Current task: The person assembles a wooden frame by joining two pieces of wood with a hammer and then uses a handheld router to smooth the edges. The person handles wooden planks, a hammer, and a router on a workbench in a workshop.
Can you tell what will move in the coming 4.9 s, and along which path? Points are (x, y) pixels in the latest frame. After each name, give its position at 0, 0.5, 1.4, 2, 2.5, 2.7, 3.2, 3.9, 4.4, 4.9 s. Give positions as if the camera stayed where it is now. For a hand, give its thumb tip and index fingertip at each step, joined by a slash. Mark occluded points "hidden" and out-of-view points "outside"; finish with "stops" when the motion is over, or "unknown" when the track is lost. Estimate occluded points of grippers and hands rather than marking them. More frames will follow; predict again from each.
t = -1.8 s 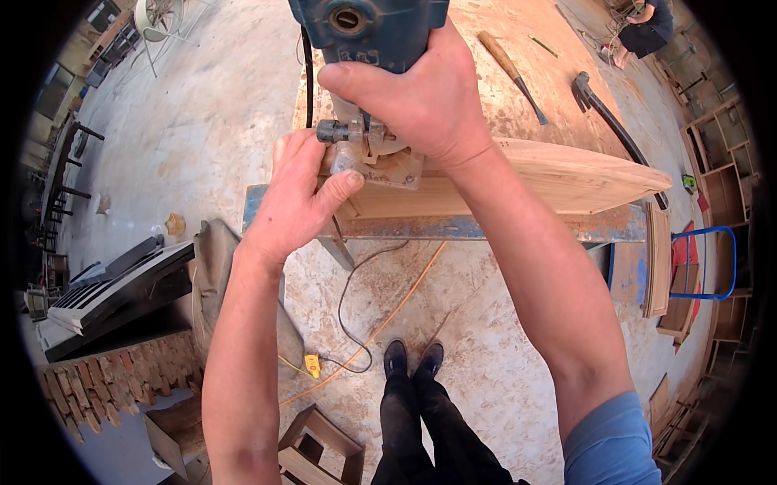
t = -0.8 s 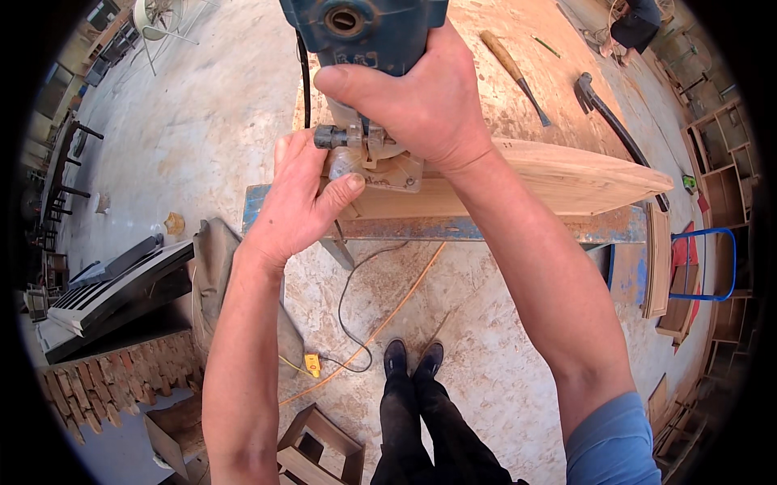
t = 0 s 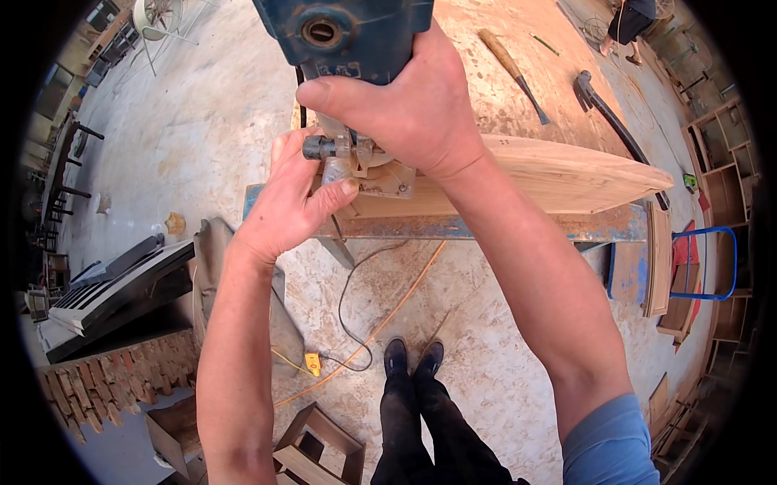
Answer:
left hand: (361, 191)/(342, 144) (358, 189)/(335, 134) (355, 183)/(332, 151) (359, 179)/(331, 153) (360, 186)/(334, 154) (359, 191)/(336, 145) (354, 197)/(331, 137) (345, 192)/(330, 150) (346, 187)/(328, 151) (345, 183)/(326, 152)
right hand: (293, 99)/(337, 12) (286, 99)/(333, 8) (290, 87)/(337, 5) (297, 83)/(344, 1) (301, 88)/(338, 15) (295, 98)/(336, 10) (293, 98)/(331, 17) (271, 112)/(322, 8) (281, 97)/(328, 11) (281, 86)/(336, 6)

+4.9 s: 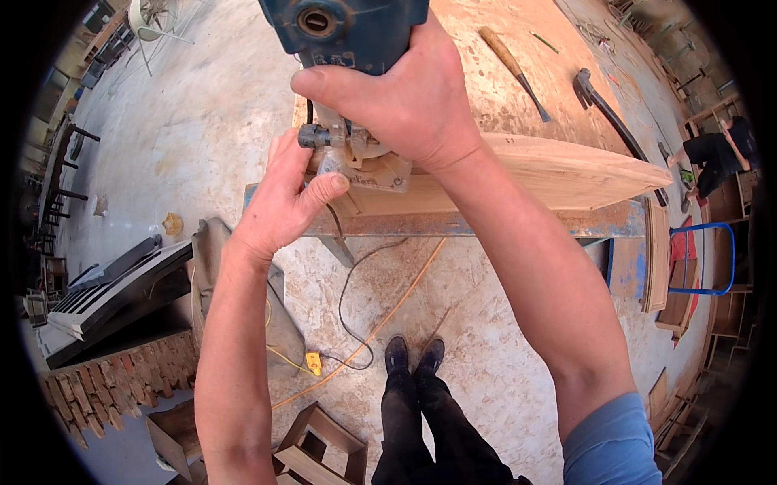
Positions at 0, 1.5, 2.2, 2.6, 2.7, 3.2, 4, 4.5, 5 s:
blue handheld router: (346, 64) (348, 80) (327, 81) (326, 81) (330, 80) (330, 75) (330, 72) (338, 75) (336, 78)
left hand: (351, 180)/(329, 149) (354, 196)/(333, 147) (346, 195)/(328, 148) (346, 193)/(327, 143) (345, 192)/(327, 142) (342, 188)/(324, 143) (340, 182)/(330, 150) (347, 187)/(328, 156) (349, 191)/(329, 146)
right hand: (291, 81)/(345, 1) (289, 110)/(333, 10) (273, 114)/(326, 12) (268, 113)/(323, 6) (269, 117)/(323, 5) (272, 105)/(323, 6) (272, 96)/(328, 7) (278, 100)/(314, 13) (272, 114)/(317, 11)

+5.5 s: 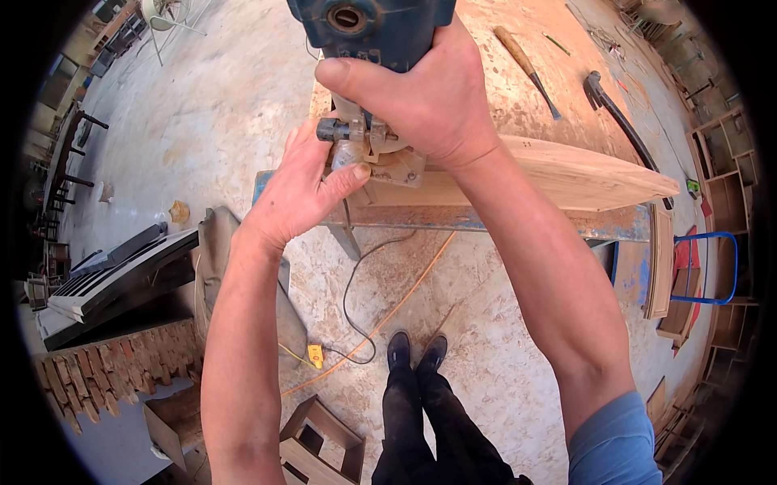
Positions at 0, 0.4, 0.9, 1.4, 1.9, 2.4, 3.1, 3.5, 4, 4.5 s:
blue handheld router: (369, 59) (367, 62) (369, 59) (373, 56) (360, 65) (360, 62) (350, 63) (348, 63) (350, 59) (348, 53)
left hand: (373, 174)/(353, 118) (371, 172)/(352, 127) (370, 169)/(349, 134) (371, 169)/(349, 130) (367, 173)/(350, 121) (361, 180)/(352, 132) (372, 181)/(349, 130) (369, 178)/(349, 132) (368, 172)/(348, 128) (366, 166)/(345, 138)
right hand: (314, 78)/(355, 3) (320, 76)/outside (312, 77)/outside (323, 67)/outside (304, 87)/outside (302, 85)/outside (298, 83)/outside (295, 80)/outside (297, 72)/outside (300, 56)/outside

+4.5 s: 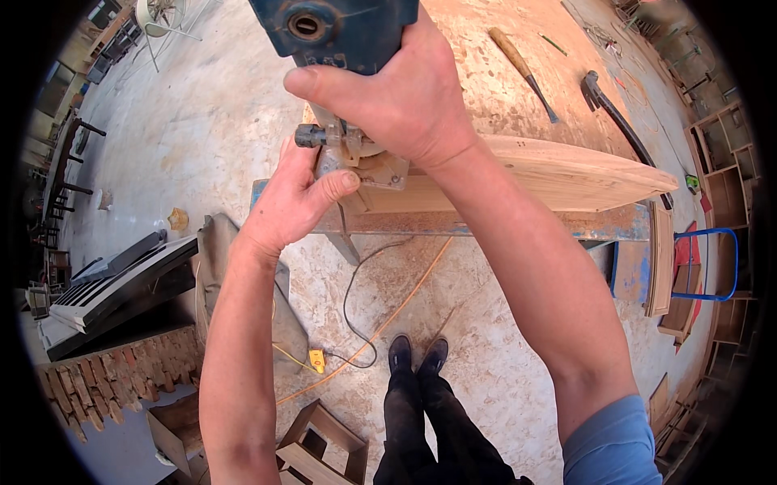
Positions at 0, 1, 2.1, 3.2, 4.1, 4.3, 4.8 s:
blue handheld router: (340, 64) (333, 78) (329, 75) (335, 64) (323, 79) (329, 70) (358, 62)
left hand: (361, 179)/(340, 149) (363, 195)/(343, 137) (362, 184)/(343, 147) (356, 175)/(338, 155) (355, 177)/(343, 160) (358, 180)/(338, 157) (367, 178)/(330, 120)
right hand: (287, 75)/(342, 1) (276, 103)/(326, 7) (276, 101)/outside (280, 87)/outside (275, 95)/outside (277, 81)/outside (310, 80)/outside

